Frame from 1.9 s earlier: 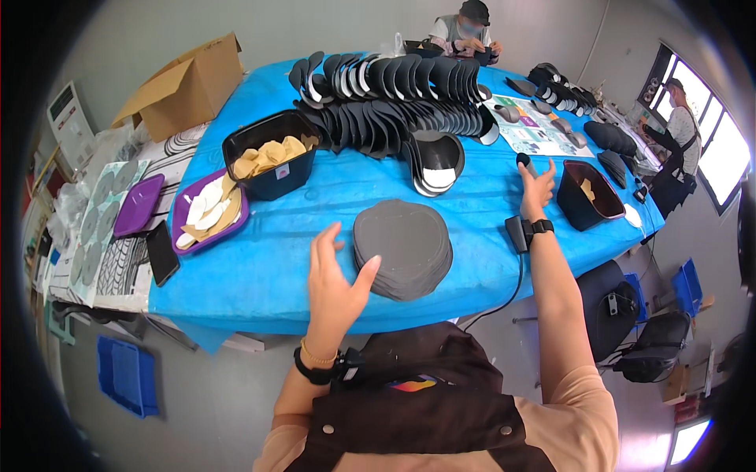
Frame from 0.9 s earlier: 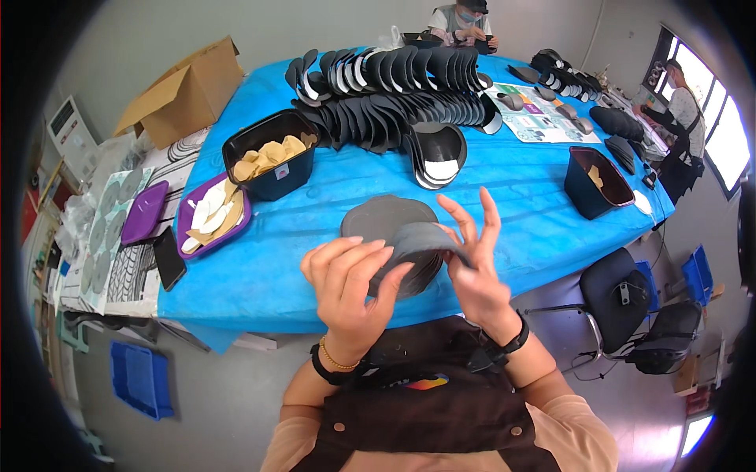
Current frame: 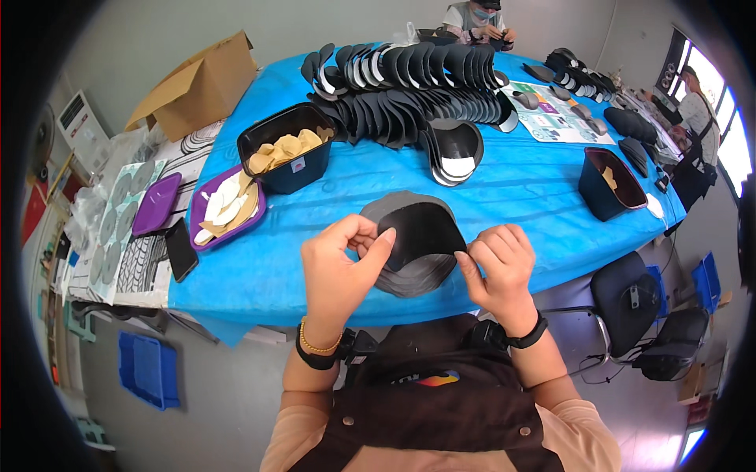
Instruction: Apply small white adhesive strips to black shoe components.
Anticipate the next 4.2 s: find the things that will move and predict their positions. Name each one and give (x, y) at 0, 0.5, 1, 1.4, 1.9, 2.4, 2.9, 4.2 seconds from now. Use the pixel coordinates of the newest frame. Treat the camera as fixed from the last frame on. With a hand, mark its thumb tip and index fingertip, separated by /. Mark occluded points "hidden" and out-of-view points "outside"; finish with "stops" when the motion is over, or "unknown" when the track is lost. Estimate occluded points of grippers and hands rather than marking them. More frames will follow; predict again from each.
curved glossy black shoe component: (419, 232) (451, 200) (415, 226) (409, 227) (404, 227) (403, 228) (410, 229) (405, 222)
gray rounded fabric piece: (408, 234) (408, 234) (408, 234) (408, 234) (408, 234) (408, 234) (408, 234) (415, 219)
left hand: (389, 234)/(376, 239) (397, 215)/(381, 219) (390, 233)/(378, 248) (386, 239)/(377, 252) (382, 239)/(374, 253) (382, 240)/(373, 253) (391, 236)/(382, 243) (379, 237)/(375, 231)
right hand: (456, 252)/(471, 254) (480, 210)/(486, 227) (445, 219)/(457, 236) (440, 223)/(450, 237) (434, 223)/(445, 237) (433, 222)/(445, 237) (440, 225)/(448, 237) (429, 230)/(443, 201)

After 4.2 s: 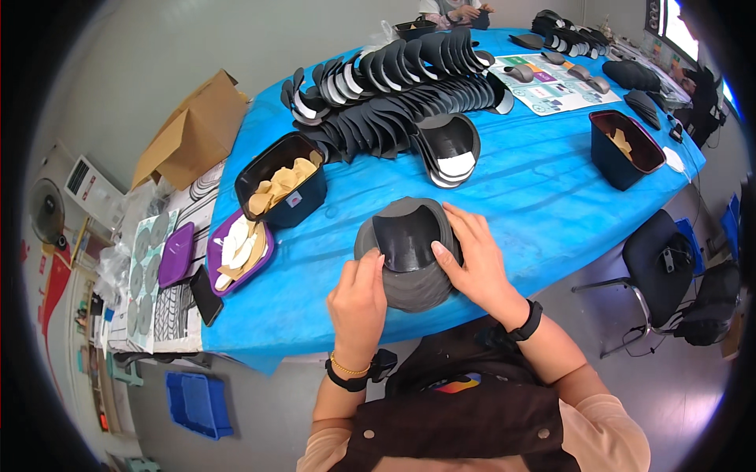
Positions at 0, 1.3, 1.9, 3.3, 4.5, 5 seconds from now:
curved glossy black shoe component: (406, 240) (425, 279) (416, 296) (396, 328) (402, 315) (419, 247)
gray rounded fabric piece: (406, 243) (422, 267) (416, 284) (394, 314) (406, 297) (419, 247)
left hand: (382, 260)/(377, 254) (371, 291)/(381, 262) (373, 335)/(387, 290) (331, 346)/(407, 252) (388, 294)/(389, 276) (339, 276)/(333, 251)
right hand: (433, 242)/(444, 208) (443, 277)/(432, 260) (436, 280)/(442, 269) (417, 316)/(411, 297) (430, 309)/(441, 307) (434, 267)/(438, 305)

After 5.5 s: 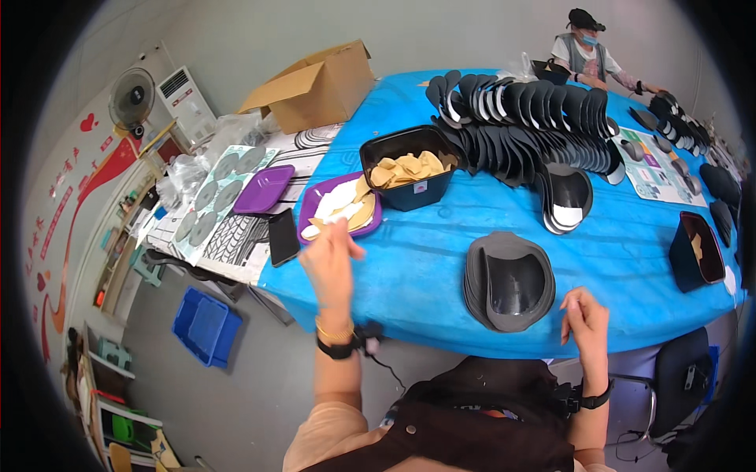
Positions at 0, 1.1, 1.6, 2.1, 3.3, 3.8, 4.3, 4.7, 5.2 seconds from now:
white oval adhesive strip: hidden (391, 249) (540, 326) (524, 337) (528, 329) (530, 329) (523, 340) (522, 341) (555, 311)
tan backing paper: hidden (394, 249) (540, 327) (523, 339) (527, 335) (528, 342) (521, 341) (519, 354) (457, 233)
left hand: (350, 223)/(354, 239) (388, 237)/(385, 243) (534, 330)/(538, 319) (525, 332)/(516, 332) (532, 336)/(516, 330) (531, 340)/(527, 332) (514, 344)/(521, 343) (515, 353)/(520, 346) (442, 240)/(431, 237)
right hand: (567, 293)/(562, 310) (557, 302)/(550, 304) (534, 337)/(538, 329) (526, 344)/(533, 343) (534, 328)/(541, 323) (535, 330)/(540, 329) (535, 332)/(536, 333) (532, 339)/(535, 337) (579, 300)/(571, 298)

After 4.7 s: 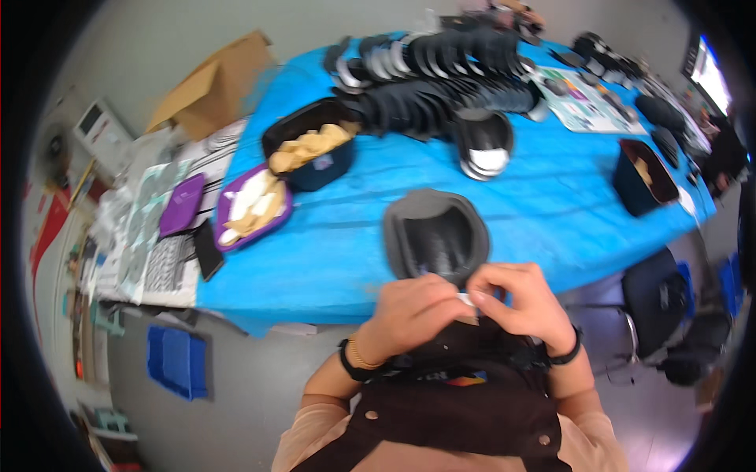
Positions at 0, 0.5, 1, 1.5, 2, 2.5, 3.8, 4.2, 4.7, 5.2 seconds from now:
white oval adhesive strip: (465, 301) (495, 261) (509, 258) (481, 259) (452, 264) (449, 264) (444, 276) stops
tan backing paper: (465, 315) (362, 202) hidden hidden hidden hidden hidden hidden hidden hidden
left hand: (461, 314)/(463, 307) (347, 213)/(333, 212) (286, 136)/(282, 137) (448, 290)/(450, 285) (436, 286)/(445, 295) (425, 273)/(418, 264) (426, 278)/(424, 275) stops
right hand: (476, 296)/(479, 294) (520, 245)/(510, 244) (536, 246)/(524, 249) (509, 238)/(497, 247) (483, 239)/(470, 249) (478, 253)/(476, 251) (455, 271)/(468, 271) stops

